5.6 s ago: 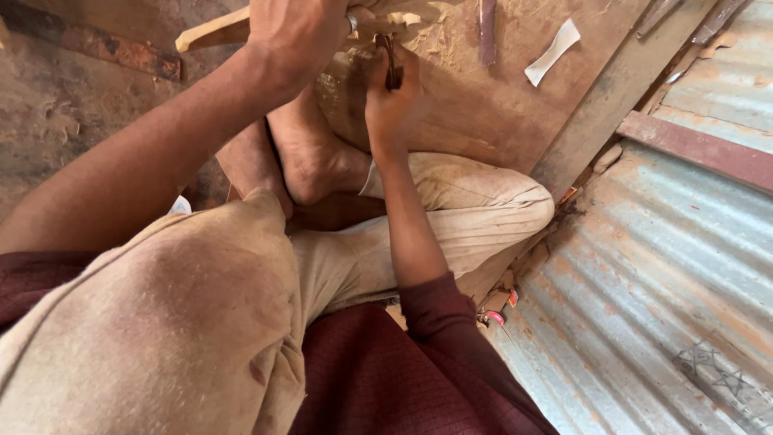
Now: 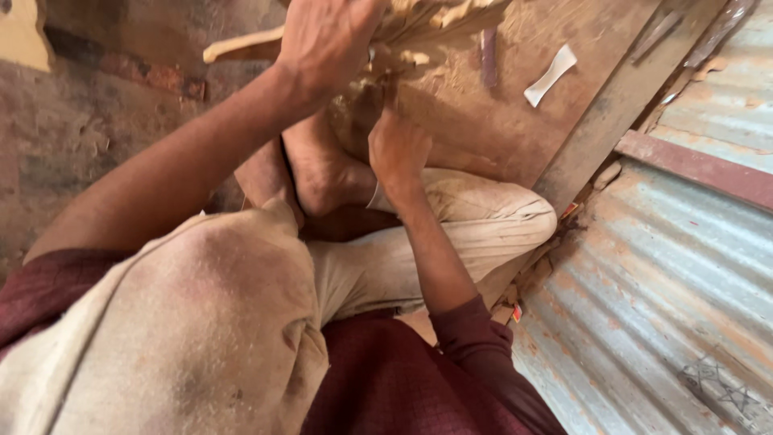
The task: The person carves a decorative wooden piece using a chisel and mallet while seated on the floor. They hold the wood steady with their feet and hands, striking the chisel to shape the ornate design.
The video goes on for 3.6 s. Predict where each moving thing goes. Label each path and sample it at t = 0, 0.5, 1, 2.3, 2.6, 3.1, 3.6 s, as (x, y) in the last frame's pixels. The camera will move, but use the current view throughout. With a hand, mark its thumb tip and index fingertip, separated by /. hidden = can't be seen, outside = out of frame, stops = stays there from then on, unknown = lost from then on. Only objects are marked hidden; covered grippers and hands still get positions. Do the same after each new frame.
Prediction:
leaf-shaped wooden carving with long stem: (389, 27) (385, 30) (382, 33) (389, 45) (393, 42) stops
right hand: (384, 115)/(390, 108) (379, 114)/(387, 76) (378, 112)/(389, 70) (373, 115)/(389, 84) (370, 119)/(383, 99) (372, 121)/(382, 112) (374, 119)/(382, 116)

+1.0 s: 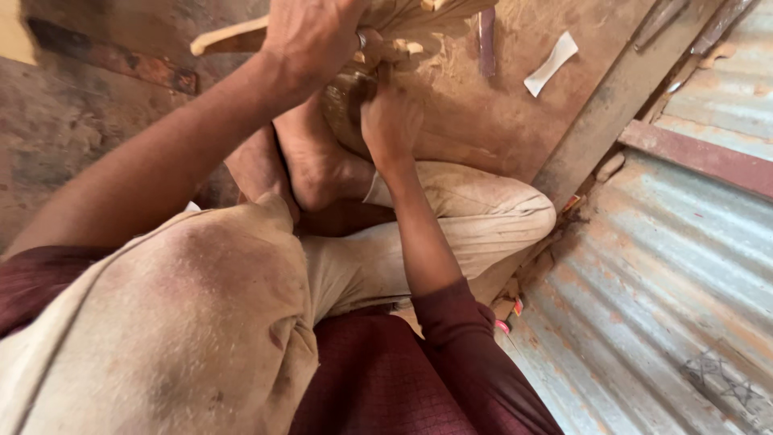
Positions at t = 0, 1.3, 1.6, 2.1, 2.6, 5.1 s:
folded dark sandpaper strip: (383, 73) (377, 87) (377, 91) (381, 84) (384, 80) (380, 89)
left hand: (358, 24)/(355, 3) (355, 6)/outside (356, 10)/outside (357, 13)/outside (369, 17)/outside (366, 39)/(360, 2)
right hand: (375, 102)/(385, 58) (370, 106)/(385, 74) (366, 110)/(379, 89) (369, 112)/(379, 103) stops

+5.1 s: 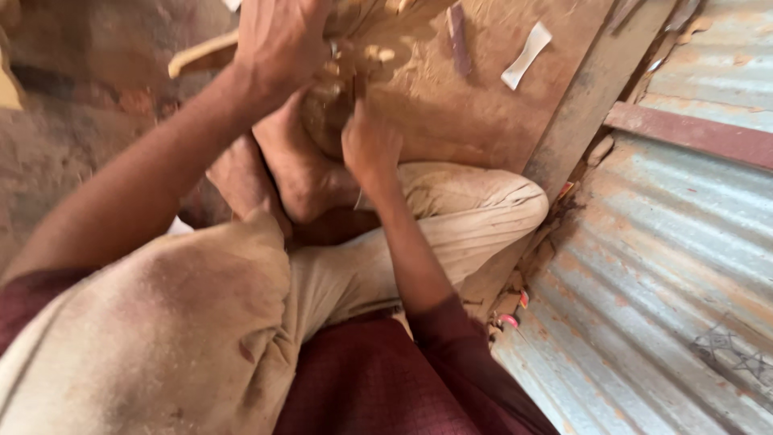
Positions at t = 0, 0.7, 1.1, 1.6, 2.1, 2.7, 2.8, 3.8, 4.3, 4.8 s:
left hand: (335, 40)/(324, 4) (312, 22)/outside (326, 27)/outside (328, 31)/outside (322, 33)/outside (337, 36)/outside (330, 31)/outside (329, 36)/outside (326, 32)/outside (328, 42)/(320, 12)
right hand: (353, 117)/(359, 101) (350, 105)/(356, 76) (346, 106)/(352, 93) (350, 110)/(358, 83) (343, 112)/(351, 96) (348, 109)/(355, 86) (349, 109)/(357, 80) (349, 113)/(355, 108) (354, 120)/(358, 102) (349, 117)/(354, 120)

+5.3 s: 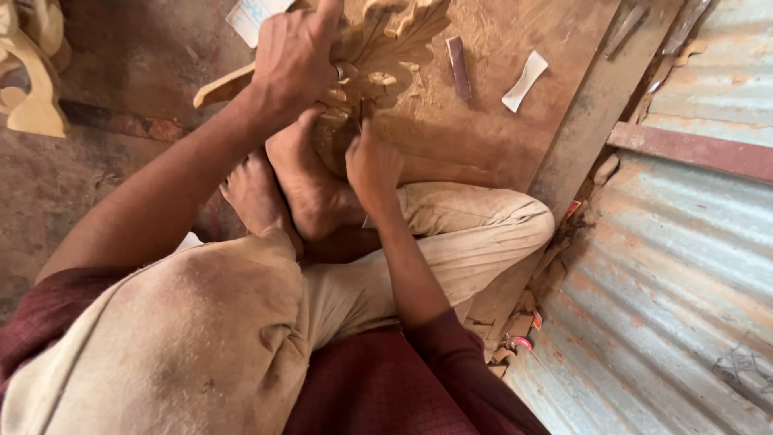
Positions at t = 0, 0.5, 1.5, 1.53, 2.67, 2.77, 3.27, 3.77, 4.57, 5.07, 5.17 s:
leaf-shaped wooden carving with long stem: (358, 51) (354, 48) (356, 52) (359, 55) (286, 58) (262, 61) (291, 69) (290, 105) (304, 94) (347, 80) (341, 77)
folded dark sandpaper strip: (365, 111) (363, 112) (367, 112) (368, 111) (403, 150) (402, 149) (402, 150) (385, 130) (317, 122) (361, 101) (352, 90)
left hand: (347, 56)/(331, 10) (345, 57)/(333, 9) (334, 54)/(335, 16) (331, 54)/(333, 21) outside/(252, 6) (233, 13)/(259, 11) (275, 87)/(292, 88) (289, 94)/(299, 93) (272, 150)/(282, 93) (317, 89)/(320, 73) (318, 88)/(317, 69)
right hand: (358, 132)/(366, 113) (359, 133)/(367, 115) (363, 134)/(367, 114) (363, 135)/(368, 124) (399, 172)/(414, 132) (400, 171)/(415, 132) (398, 171)/(414, 131) (383, 134)/(389, 96) (339, 147)/(319, 108) (374, 132)/(367, 89) (370, 122)/(363, 80)

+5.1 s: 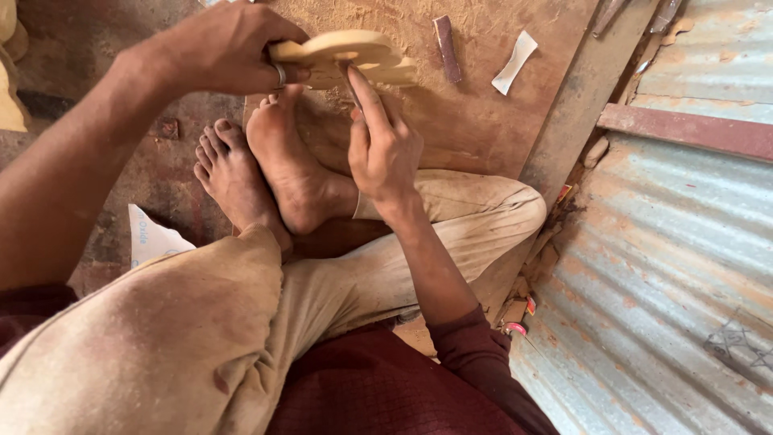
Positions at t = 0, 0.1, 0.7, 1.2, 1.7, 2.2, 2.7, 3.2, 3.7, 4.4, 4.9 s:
leaf-shaped wooden carving with long stem: (332, 60) (326, 58) (314, 49) (356, 52) (366, 54) (377, 67) (374, 61) (380, 71) (376, 61) (382, 71) (380, 67)
folded dark sandpaper strip: (349, 82) (339, 70) (325, 48) (370, 46) (373, 45) (391, 60) (387, 51) (392, 65) (391, 52) (397, 62) (392, 61)
left hand: (301, 71)/(302, 54) (301, 69)/(299, 50) (295, 43)/(283, 26) (345, 52)/(332, 28) (355, 46)/(340, 26) (363, 51)/(354, 34) (361, 48)/(359, 29) (363, 50)/(357, 35) (363, 52)/(361, 34) stops
right hand: (364, 115)/(355, 69) (359, 105)/(350, 58) (319, 71)/(327, 12) (365, 68)/(378, 26) (375, 88)/(382, 24) (388, 77)/(395, 31) (390, 87)/(397, 27) (391, 91)/(399, 41) (382, 86)/(398, 34) (391, 92)/(408, 44) (393, 92)/(407, 34)

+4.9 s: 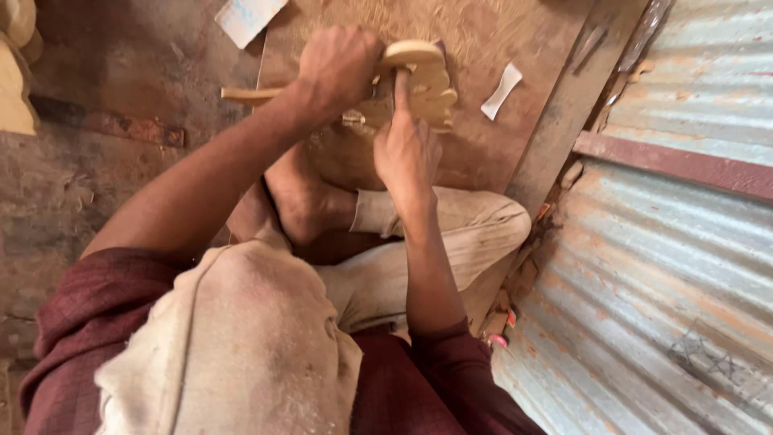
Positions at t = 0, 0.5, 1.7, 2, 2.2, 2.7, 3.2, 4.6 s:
folded dark sandpaper strip: (394, 85) (400, 88) (404, 99) (405, 99) (402, 94) stops
left hand: (367, 76)/(370, 62) (365, 80)/(367, 67) (372, 90)/(375, 74) stops
right hand: (393, 112)/(408, 62) (395, 117)/(411, 73) (395, 134)/(420, 86) (402, 128)/(420, 78) (403, 126)/(414, 82) (395, 119)/(408, 73) (408, 123)/(417, 79) (399, 122)/(413, 80)

